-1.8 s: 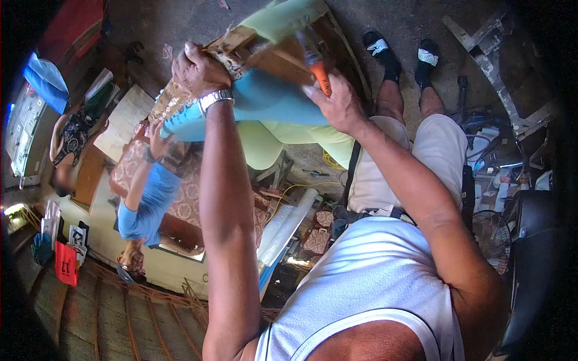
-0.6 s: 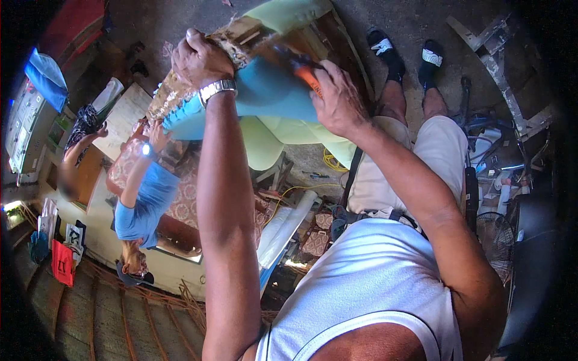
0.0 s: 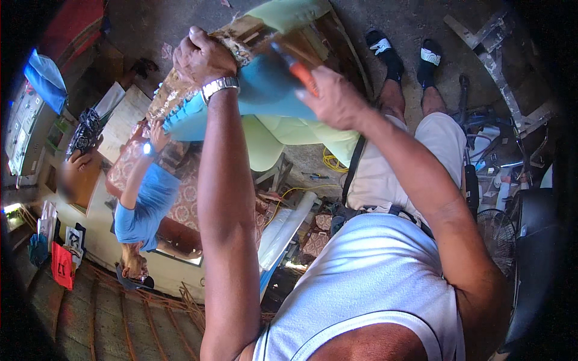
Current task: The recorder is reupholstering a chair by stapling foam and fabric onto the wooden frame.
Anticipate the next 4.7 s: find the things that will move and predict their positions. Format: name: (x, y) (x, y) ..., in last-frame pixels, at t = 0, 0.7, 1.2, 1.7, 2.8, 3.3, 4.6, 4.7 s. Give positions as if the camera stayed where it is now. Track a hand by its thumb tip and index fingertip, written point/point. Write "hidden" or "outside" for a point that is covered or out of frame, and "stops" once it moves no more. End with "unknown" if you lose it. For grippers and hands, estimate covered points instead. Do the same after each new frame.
orange-handled pliers: (299, 69) (307, 64) (311, 61) (311, 61) (297, 66) (313, 105) (295, 113) (297, 115)
left hand: (196, 30)/(201, 34) (195, 30)/(199, 36) (193, 33)/(198, 37) (195, 30)/(199, 34) (195, 32)/(199, 36) (193, 34)/(199, 37) (183, 39)/(191, 38) (185, 40)/(190, 40)
right hand: (306, 92)/(313, 83) (324, 82)/(323, 60) (313, 82)/(330, 81) (320, 82)/(323, 61) (310, 87)/(309, 60) (313, 118)/(313, 99) (330, 125)/(322, 108) (330, 130)/(322, 112)

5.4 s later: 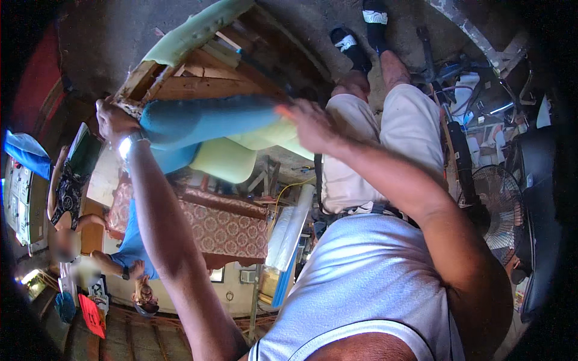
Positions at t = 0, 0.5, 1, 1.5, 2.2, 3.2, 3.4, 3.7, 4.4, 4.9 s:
orange-handled pliers: (280, 109) (312, 106) (325, 112) (308, 114) (297, 112) (311, 116) (305, 116) (305, 113) (337, 97) (300, 115)
left hand: (103, 107)/(109, 99) (103, 96)/(96, 93) (105, 103)/(82, 108) (93, 112)/(79, 113) (99, 102)/(78, 108) (100, 109)/(81, 114) (102, 105)/(82, 110) (102, 105)/(79, 111) (100, 114)/(86, 117) (96, 117)/(86, 115)
right hand: (298, 128)/(292, 114) (325, 124)/(319, 106) (343, 124)/(334, 112) (320, 129)/(311, 113) (303, 124)/(310, 122) (328, 129)/(323, 114) (319, 128)/(313, 112) (317, 123)/(312, 110) (347, 109)/(339, 94) (311, 124)/(305, 110)

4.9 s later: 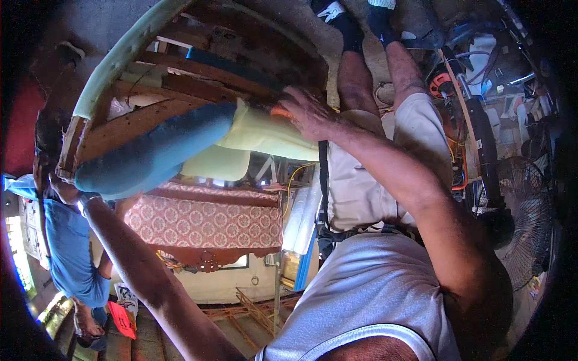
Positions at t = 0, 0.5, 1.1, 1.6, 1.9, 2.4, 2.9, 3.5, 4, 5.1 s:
orange-handled pliers: (278, 110) (317, 121) (307, 106) (283, 109) (292, 110) (286, 102) (286, 111) (267, 98) (257, 94) (256, 95)
left hand: (67, 163)/(58, 164) (51, 174)/(47, 179) (270, 126)/(258, 109) (267, 124)/(262, 118) (265, 121)/(260, 117) (264, 123)/(257, 121) stops
right hand: (293, 119)/(283, 102) (312, 143)/(319, 145) (317, 125)/(319, 108) (301, 120)/(299, 107) (293, 133)/(303, 132) (306, 115)/(297, 102) (306, 119)/(292, 106) (285, 110)/(263, 96) (264, 93)/(248, 84) (268, 102)/(259, 90)

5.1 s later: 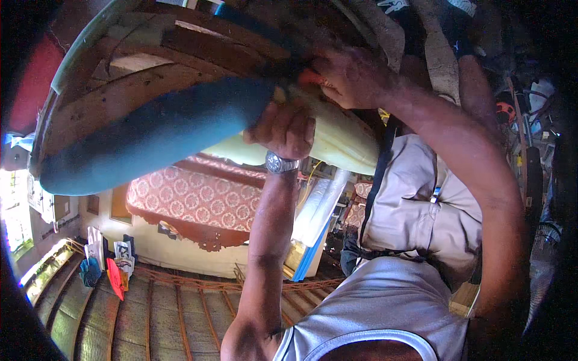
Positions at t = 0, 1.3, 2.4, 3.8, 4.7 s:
orange-handled pliers: (306, 75) (326, 89) (330, 94) (313, 84) (308, 68)
left hand: (312, 118)/(304, 112) (315, 118)/(310, 113) (316, 121)/(311, 116) (317, 113)/(315, 118) (319, 119)/(316, 118)
right hand: (322, 87)/(312, 68) (345, 101)/(334, 77) (348, 108)/(336, 82) (341, 102)/(324, 68) (337, 64)/(324, 36)

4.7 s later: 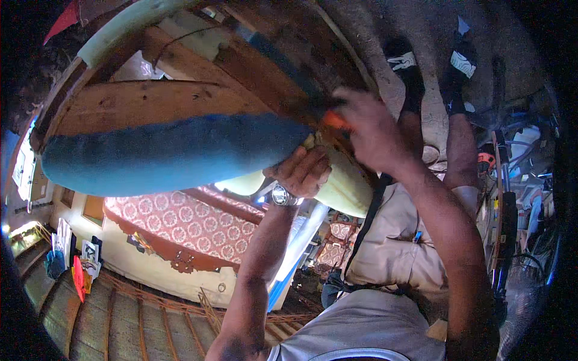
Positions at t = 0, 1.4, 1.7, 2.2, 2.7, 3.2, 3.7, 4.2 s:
orange-handled pliers: (331, 117) (356, 128) (378, 187) (390, 178) (362, 169) (353, 169) (355, 173) (349, 171)
left hand: (330, 164)/(326, 162) (326, 165)/(324, 164) (346, 202)/(331, 168) (333, 192)/(337, 182) (322, 180)/(317, 174) stops
right hand: (356, 118)/(350, 91) (380, 141)/(374, 123) (401, 200)/(399, 186) (403, 198)/(403, 179) (367, 188)/(372, 167) (361, 186)/(366, 175) (363, 188)/(367, 170) (355, 190)/(364, 177)

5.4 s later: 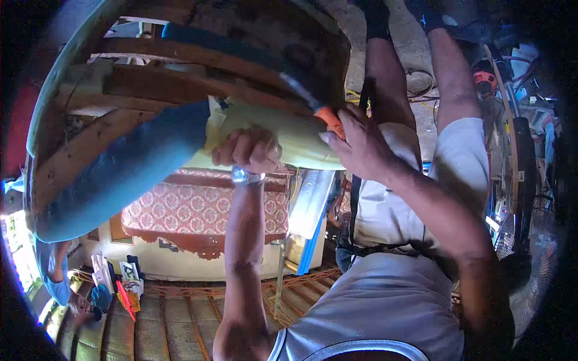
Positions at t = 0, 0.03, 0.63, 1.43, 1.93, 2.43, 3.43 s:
orange-handled pliers: (323, 112) (318, 109) (289, 108) (302, 113) (316, 98) (293, 115) (299, 89)
left hand: (272, 140)/(268, 138) (272, 140)/(268, 138) (278, 140)/(274, 138) (282, 140)/(276, 138) (282, 143)/(278, 135) (284, 146)/(279, 137) (275, 151)/(272, 142)
right hand: (324, 131)/(330, 119) (326, 127)/(331, 112) (319, 124)/(308, 102) (318, 130)/(320, 107) (311, 128)/(322, 114) (314, 131)/(309, 106) (331, 94)/(309, 80)

